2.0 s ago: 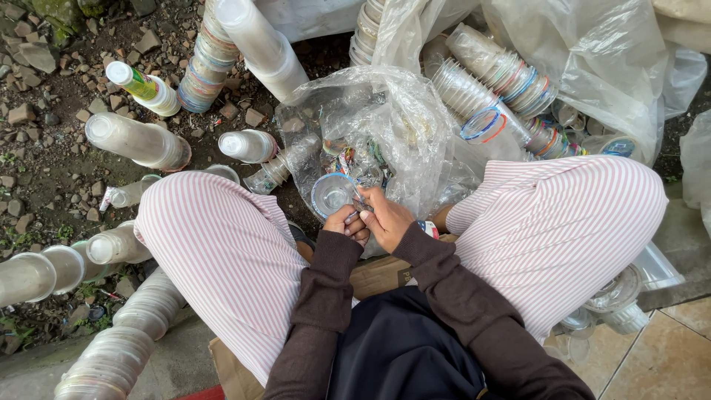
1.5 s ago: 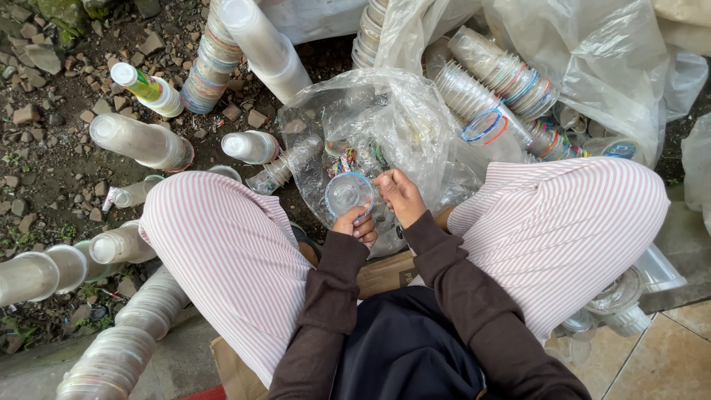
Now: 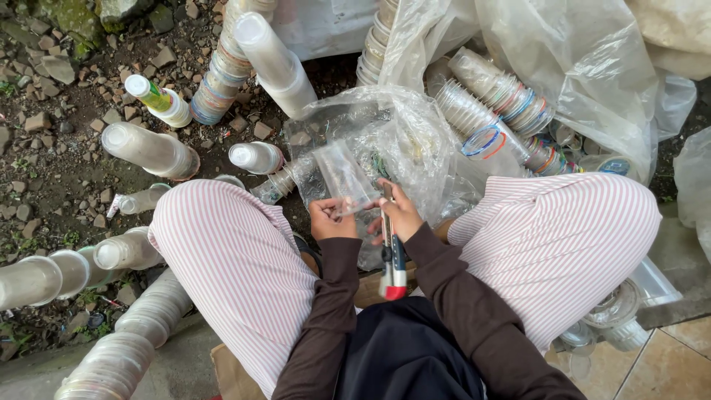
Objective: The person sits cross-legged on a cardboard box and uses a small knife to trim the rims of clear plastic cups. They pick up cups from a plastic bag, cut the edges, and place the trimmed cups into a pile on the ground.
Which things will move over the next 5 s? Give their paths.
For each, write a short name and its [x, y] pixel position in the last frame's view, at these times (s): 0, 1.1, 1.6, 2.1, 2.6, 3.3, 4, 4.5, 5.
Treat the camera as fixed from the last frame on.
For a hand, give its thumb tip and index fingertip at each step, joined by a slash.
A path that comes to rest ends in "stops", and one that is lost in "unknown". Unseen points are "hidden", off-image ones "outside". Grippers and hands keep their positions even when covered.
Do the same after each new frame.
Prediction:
clear plastic cup with thin blue rim: [344, 177] [371, 189] [371, 185] [373, 184] [373, 183] [371, 182] [372, 182] [369, 183] [365, 185]
utility knife with red end: [392, 244] [404, 222] [405, 221] [406, 219] [406, 218] [405, 218] [404, 218] [402, 211] [392, 209]
left hand: [348, 200]/[336, 205] [351, 198]/[347, 191] [351, 200]/[348, 189] [355, 205]/[347, 187] [356, 202]/[349, 196] [354, 196]/[350, 199] [345, 197]/[349, 203] [347, 197]/[346, 193] [344, 204]/[342, 207]
right hand: [382, 199]/[380, 180] [388, 194]/[395, 198] [388, 191]/[396, 186] [388, 188]/[397, 185] [388, 189]/[399, 186] [387, 191]/[397, 188] [387, 191]/[399, 194] [385, 194]/[397, 196] [373, 202]/[386, 204]

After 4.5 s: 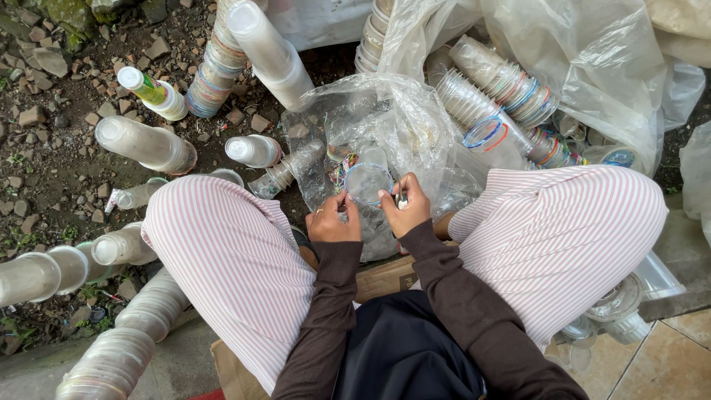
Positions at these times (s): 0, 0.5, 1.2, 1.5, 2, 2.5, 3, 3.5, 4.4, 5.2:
clear plastic cup with thin blue rim: [368, 181] [363, 184] [365, 183] [371, 181] [372, 180] [378, 176] [350, 186] [338, 187] [336, 189] [351, 199]
utility knife with red end: [401, 209] [391, 207] [392, 207] [398, 224] [399, 222] [402, 220] [399, 212] [395, 224] [396, 224] [390, 212]
left hand: [346, 196]/[344, 192] [343, 203]/[340, 206] [343, 202]/[345, 203] [334, 188]/[344, 196] [333, 189]/[344, 195] [324, 183]/[335, 197] [362, 206]/[359, 203] [355, 201]/[349, 195] [351, 202]/[345, 214] [368, 213]/[362, 223]
right hand: [384, 192]/[396, 195] [372, 201]/[385, 202] [378, 200]/[389, 203] [386, 189]/[395, 195] [386, 190]/[396, 196] [394, 186]/[402, 191] [372, 193]/[384, 191] [368, 219]/[369, 197] [368, 221]/[365, 191] [375, 205]/[374, 190]

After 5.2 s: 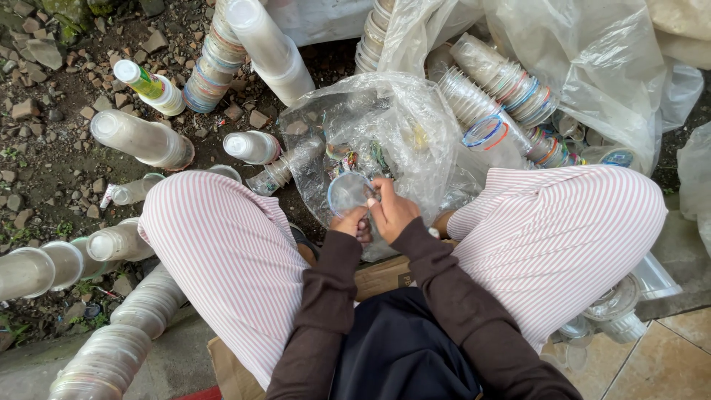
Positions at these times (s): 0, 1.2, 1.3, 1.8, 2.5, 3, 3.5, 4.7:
clear plastic cup with thin blue rim: [350, 194] [341, 192] [345, 192] [342, 190] [345, 190] [348, 192] [354, 190] [337, 188]
utility knife with red end: [389, 208] [392, 217] [392, 216] [389, 216] [387, 214] [385, 213] [398, 233] [370, 222]
left hand: [366, 208]/[361, 219] [362, 207]/[347, 216] [366, 208]/[353, 216] [362, 203]/[352, 214] [362, 208]/[356, 216] [366, 208]/[360, 219] [365, 208]/[360, 217] [349, 201]/[355, 209]
right hand: [373, 201]/[373, 185] [368, 212]/[369, 197] [371, 206]/[372, 198] [373, 212]/[368, 193] [368, 211]/[371, 202] [370, 205]/[375, 204] [375, 191]/[382, 187] [370, 221]/[364, 192]

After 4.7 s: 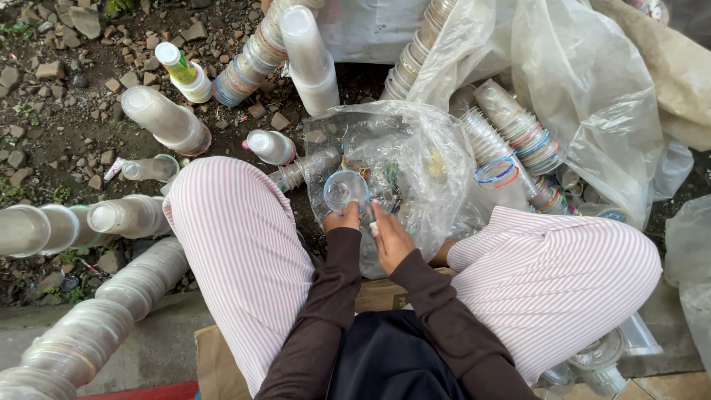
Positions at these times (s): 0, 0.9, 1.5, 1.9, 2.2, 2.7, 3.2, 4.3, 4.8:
clear plastic cup with thin blue rim: [345, 192] [354, 195] [353, 197] [352, 198] [349, 195] [353, 194] [347, 192] [364, 202] [379, 211]
utility knife with red end: [375, 230] [376, 227] [380, 224] [382, 227] [382, 225] [380, 221] [377, 224] [402, 203] [410, 207]
left hand: [354, 207]/[359, 216] [363, 210]/[365, 220] [361, 213]/[365, 220] [357, 210]/[363, 217] [358, 205]/[359, 223] [353, 204]/[360, 218] [350, 201]/[359, 213] [364, 213]/[367, 227] [361, 208]/[362, 185]
right hand: [376, 229]/[374, 200] [374, 224]/[375, 203] [377, 219]/[375, 203] [378, 225]/[375, 209] [379, 224]/[372, 207] [373, 223]/[381, 192] [372, 229]/[375, 198] [397, 200]/[399, 188] [393, 205]/[398, 206]

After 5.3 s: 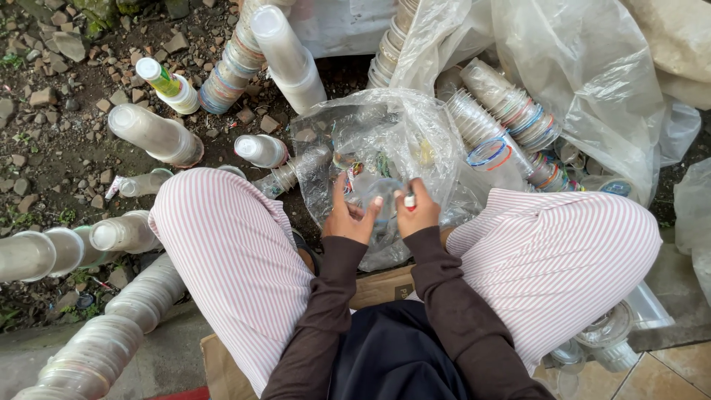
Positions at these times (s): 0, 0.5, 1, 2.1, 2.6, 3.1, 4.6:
clear plastic cup with thin blue rim: [372, 198] [360, 198] [157, 207] hidden hidden hidden hidden
utility knife with red end: [410, 203] [412, 218] [423, 226] [423, 223] [430, 216] [528, 101] [540, 90]
clear plastic cup with bright blue rim: [488, 156] [488, 156] [488, 156] [488, 156] [488, 156] [488, 156] [548, 66]
left hand: [374, 204]/[343, 175] [353, 182]/[342, 179] [192, 205]/[83, 204] [233, 276]/[219, 272] [261, 284]/[231, 281] [202, 244]/[191, 248] [407, 192]/[398, 190]
right hand: [397, 195]/[401, 191] [400, 191]/[399, 190] [420, 195]/[422, 187] [415, 193]/[415, 189] [412, 206]/[413, 199] [516, 110]/[507, 106] [536, 94]/[537, 78]

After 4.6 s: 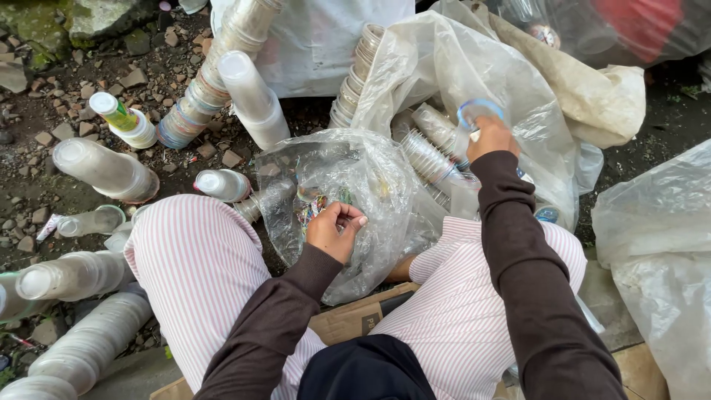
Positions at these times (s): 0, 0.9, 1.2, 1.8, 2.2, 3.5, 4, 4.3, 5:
utility knife with red end: [477, 138] [407, 222] [404, 223] [389, 224] [389, 249] [374, 232] stops
clear plastic cup with bright blue rim: [481, 119] [363, 230] [362, 233] [351, 204] [340, 198] [331, 196] stops
left hand: [366, 221]/[358, 220] [349, 208]/[352, 214] [361, 218]/[359, 208] [355, 218]/[354, 215] [351, 213]/[351, 214] [339, 216]/[344, 204] [339, 216]/[342, 210] stops
right hand: [473, 141]/[473, 128] [378, 219]/[377, 220] [375, 222]/[373, 224] [365, 216]/[376, 195] [376, 218]/[384, 205] [358, 231]/[357, 198] [355, 227]/[355, 197] [356, 226]/[355, 197] [355, 218]/[356, 197]

